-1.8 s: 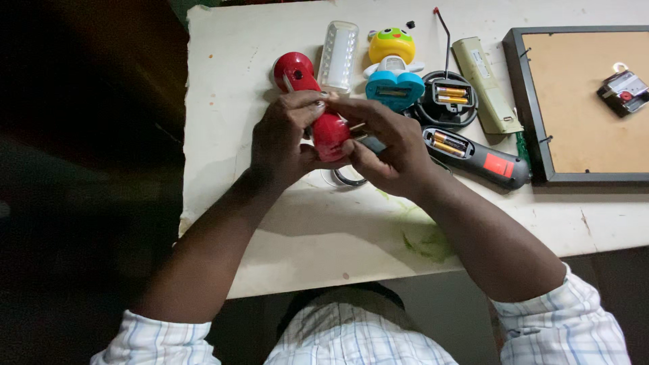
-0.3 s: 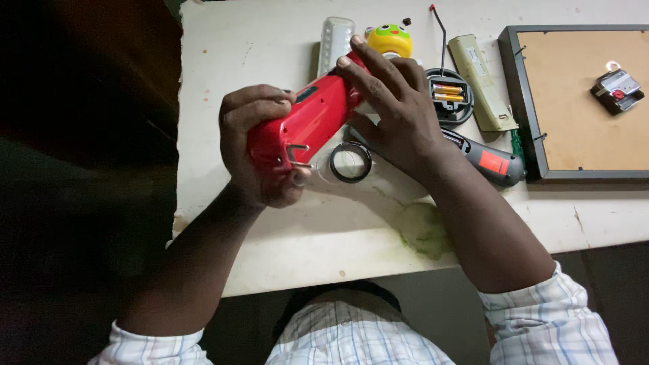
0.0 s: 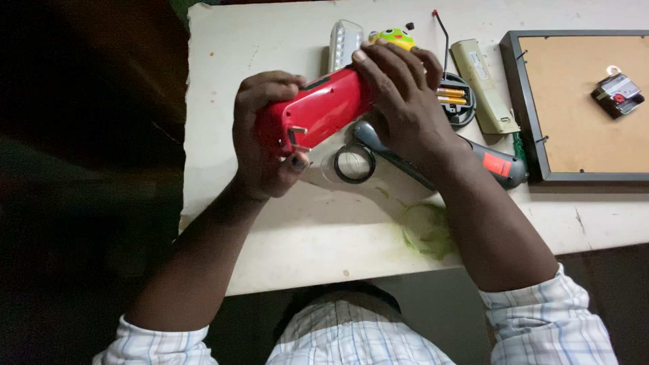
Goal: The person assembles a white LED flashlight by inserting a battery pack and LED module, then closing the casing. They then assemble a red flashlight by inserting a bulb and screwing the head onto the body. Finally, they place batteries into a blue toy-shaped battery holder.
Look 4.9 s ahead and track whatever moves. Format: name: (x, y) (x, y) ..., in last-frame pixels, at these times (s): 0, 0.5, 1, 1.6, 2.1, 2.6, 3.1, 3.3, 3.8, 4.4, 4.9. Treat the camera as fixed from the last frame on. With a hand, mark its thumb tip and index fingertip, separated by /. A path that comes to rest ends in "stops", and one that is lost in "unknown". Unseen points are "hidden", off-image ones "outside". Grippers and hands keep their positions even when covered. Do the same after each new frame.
red flashlight body: (322, 109) (334, 86) (351, 114) (355, 114) (356, 118) (366, 116) (376, 107) (364, 97) (304, 73) (280, 87) (262, 89)
silver reflector cone: hidden hidden hidden hidden hidden hidden hidden hidden (413, 95) (372, 118) (341, 119)
left hand: (310, 152)/(289, 88) (309, 137)/(281, 71) (342, 139)/(322, 82) (340, 135)/(326, 76) (310, 115)/(334, 86) (303, 105)/(334, 83) (349, 164)/(330, 81) (340, 126)/(310, 75) (230, 75)/(243, 57) (295, 97)/(305, 73) (251, 83)/(272, 72)
right hand: (359, 116)/(356, 56) (377, 97)/(382, 52) (356, 155)/(340, 121) (354, 148)/(353, 96) (353, 150)/(347, 88) (352, 150)/(350, 89) (354, 137)/(350, 101) (369, 118)/(370, 76) (369, 115)/(408, 37) (342, 156)/(367, 73) (337, 160)/(360, 78)

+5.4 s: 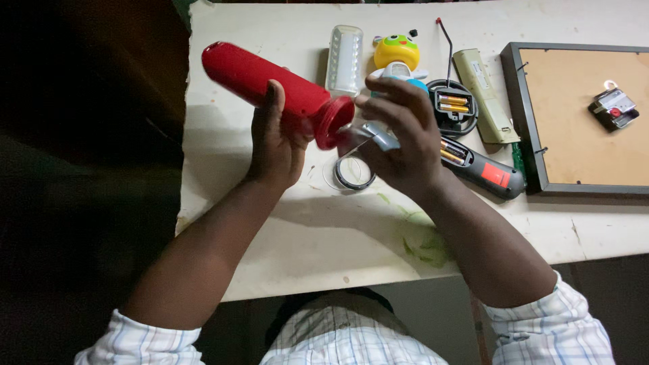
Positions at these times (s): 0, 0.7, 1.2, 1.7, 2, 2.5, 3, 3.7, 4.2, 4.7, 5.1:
red flashlight body: (279, 91) (301, 98) (298, 93) (292, 92) (286, 90) (266, 77) (265, 78) (267, 82) (266, 79) (270, 85) (286, 91)
black bezel ring: (355, 170) (355, 170) (355, 170) (355, 170) (355, 170) (355, 170) (363, 151) (360, 166) hidden hidden hidden
clear round lens: (339, 173) (339, 173) (339, 173) (339, 173) (339, 173) (339, 173) (339, 173) (339, 158) (339, 148) (362, 100) (352, 103)
silver reflector cone: (354, 139) (354, 142) (355, 121) (337, 109) (335, 106) (315, 96) (317, 96) (321, 100) (322, 97) (322, 100) (335, 109)
left hand: (267, 88)/(290, 74) (291, 97)/(312, 86) (315, 111)/(327, 91) (275, 87)/(324, 82) (269, 83)/(308, 78) (247, 73)/(289, 65) (251, 74)/(291, 70) (257, 75)/(292, 70) (256, 74)/(289, 69) (259, 78)/(294, 73) (279, 85)/(314, 82)
right hand: (346, 145)/(365, 103) (355, 130)/(388, 103) (352, 127)/(363, 106) (340, 141)/(344, 106) (351, 140)/(361, 118) (358, 203)/(330, 142) (358, 175)/(344, 138) (348, 197)/(343, 151) (355, 142)/(356, 136) (386, 94)/(375, 98) (376, 100)/(370, 100)

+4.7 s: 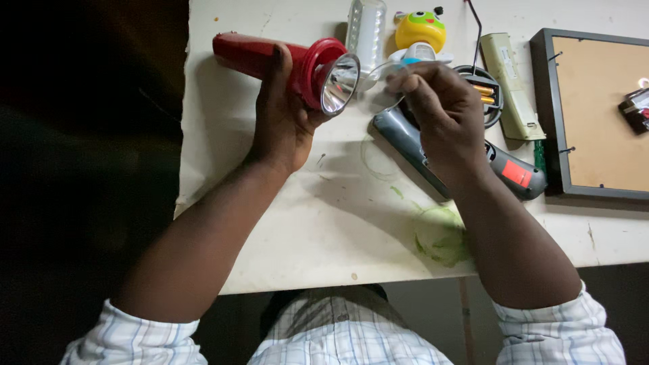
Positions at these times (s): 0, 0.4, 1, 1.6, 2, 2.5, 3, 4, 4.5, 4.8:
red flashlight body: (285, 64) (302, 72) (308, 74) (302, 72) (303, 70) (287, 62) (279, 57) (296, 67) stops
black bezel ring: hidden hidden (409, 111) (398, 118) (402, 115) (407, 116) (408, 116) (393, 107) (386, 105) (379, 100)
clear round lens: (385, 85) (373, 88) (370, 96) (367, 98) (369, 94) (373, 94) (369, 90) hidden hidden hidden
silver reflector cone: (340, 83) (353, 94) (365, 99) (361, 100) (364, 96) (366, 95) (365, 91) hidden hidden hidden
left hand: (275, 56)/(311, 52) (295, 64)/(332, 63) (324, 80)/(339, 71) (326, 85)/(334, 70) (333, 90)/(344, 74) (352, 108)/(318, 48) (353, 107)/(336, 59) (366, 118)/(347, 73) (360, 118)/(353, 78) (346, 105)/(344, 73)
right hand: (411, 81)/(398, 84) (399, 86)/(392, 87) (387, 88)/(397, 88) (349, 141)/(387, 86) (349, 130)/(390, 76) (351, 133)/(386, 79) (377, 136)/(415, 73) (366, 149)/(422, 83) (359, 157)/(398, 74) (363, 152)/(382, 89)

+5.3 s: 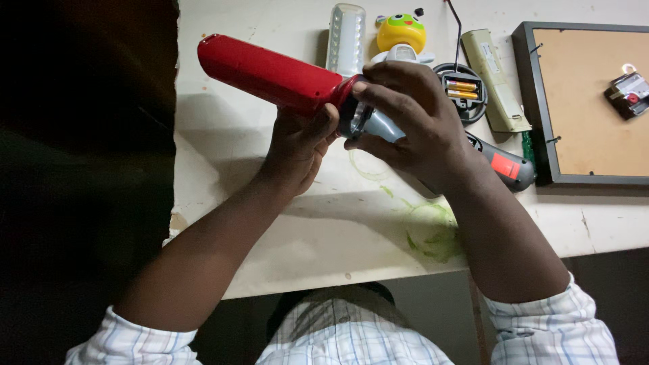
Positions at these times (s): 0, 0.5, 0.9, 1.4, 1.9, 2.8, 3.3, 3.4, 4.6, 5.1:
red flashlight body: (279, 77) (271, 73) (266, 74) (275, 67) (268, 74) (264, 88) (262, 84) (261, 81) (275, 89) (266, 84)
left hand: (324, 109)/(332, 83) (339, 120)/(331, 84) (332, 116)/(321, 79) (345, 121)/(340, 87) (342, 121)/(330, 82) (291, 107)/(308, 87) (264, 98)/(309, 75) (275, 97)/(311, 76) (304, 93)/(317, 86) (308, 94)/(311, 82)
right hand: (347, 147)/(354, 84) (339, 148)/(380, 75) (353, 150)/(400, 59) (342, 149)/(381, 77) (345, 167)/(376, 78) (333, 160)/(351, 88) (334, 147)/(353, 78) (335, 143)/(356, 78) (348, 142)/(352, 96) (351, 133)/(369, 77)

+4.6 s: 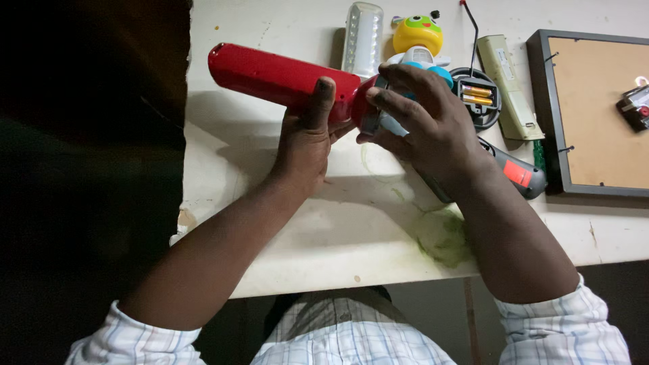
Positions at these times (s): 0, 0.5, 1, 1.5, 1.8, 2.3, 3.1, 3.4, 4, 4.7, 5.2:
black bezel ring: (373, 108) (379, 97) (373, 102) (378, 97) (384, 101) (379, 112) (388, 106) (380, 98) (379, 102) (387, 113) (383, 111)
left hand: (322, 88)/(332, 82) (327, 90)/(327, 77) (324, 87)/(327, 78) (327, 88)/(332, 80) (330, 91)/(336, 80) (333, 89)/(339, 80) (320, 86)/(319, 69) (322, 85)/(317, 71) (333, 93)/(328, 77) (341, 94)/(335, 84) (340, 96)/(336, 80)
right hand: (363, 140)/(371, 93) (367, 131)/(387, 75) (371, 128)/(383, 77) (364, 138)/(393, 69) (372, 126)/(401, 82) (372, 141)/(385, 84) (374, 143)/(399, 76) (363, 141)/(396, 69) (363, 140)/(387, 71) (382, 117)/(396, 90) (380, 118)/(396, 99)

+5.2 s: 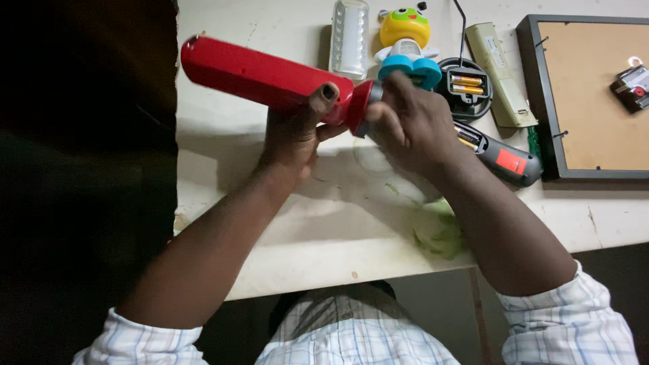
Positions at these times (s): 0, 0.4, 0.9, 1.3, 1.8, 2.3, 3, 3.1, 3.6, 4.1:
red flashlight body: (276, 82) (271, 74) (279, 68) (267, 66) (281, 73) (257, 59) (346, 87) (355, 89) (394, 88) (381, 71)
black bezel ring: (371, 107) (364, 107) (372, 105) (350, 115) (366, 119) hidden hidden hidden hidden hidden
left hand: (326, 93)/(324, 78) (318, 84)/(319, 73) (321, 95)/(327, 69) (289, 75)/(302, 58) (307, 88)/(322, 64) (308, 91)/(290, 42) (354, 147)/(340, 90) (361, 148)/(350, 87) (383, 139)/(366, 47) (391, 100)/(370, 22)
right hand: (369, 114)/(385, 95) (365, 159)/(380, 80) (353, 132)/(380, 89) (342, 153)/(369, 81) (347, 148)/(382, 89) (341, 139)/(360, 78) (367, 140)/(407, 63) (371, 149)/(425, 63) (400, 121)/(439, 53) (377, 91)/(448, 19)

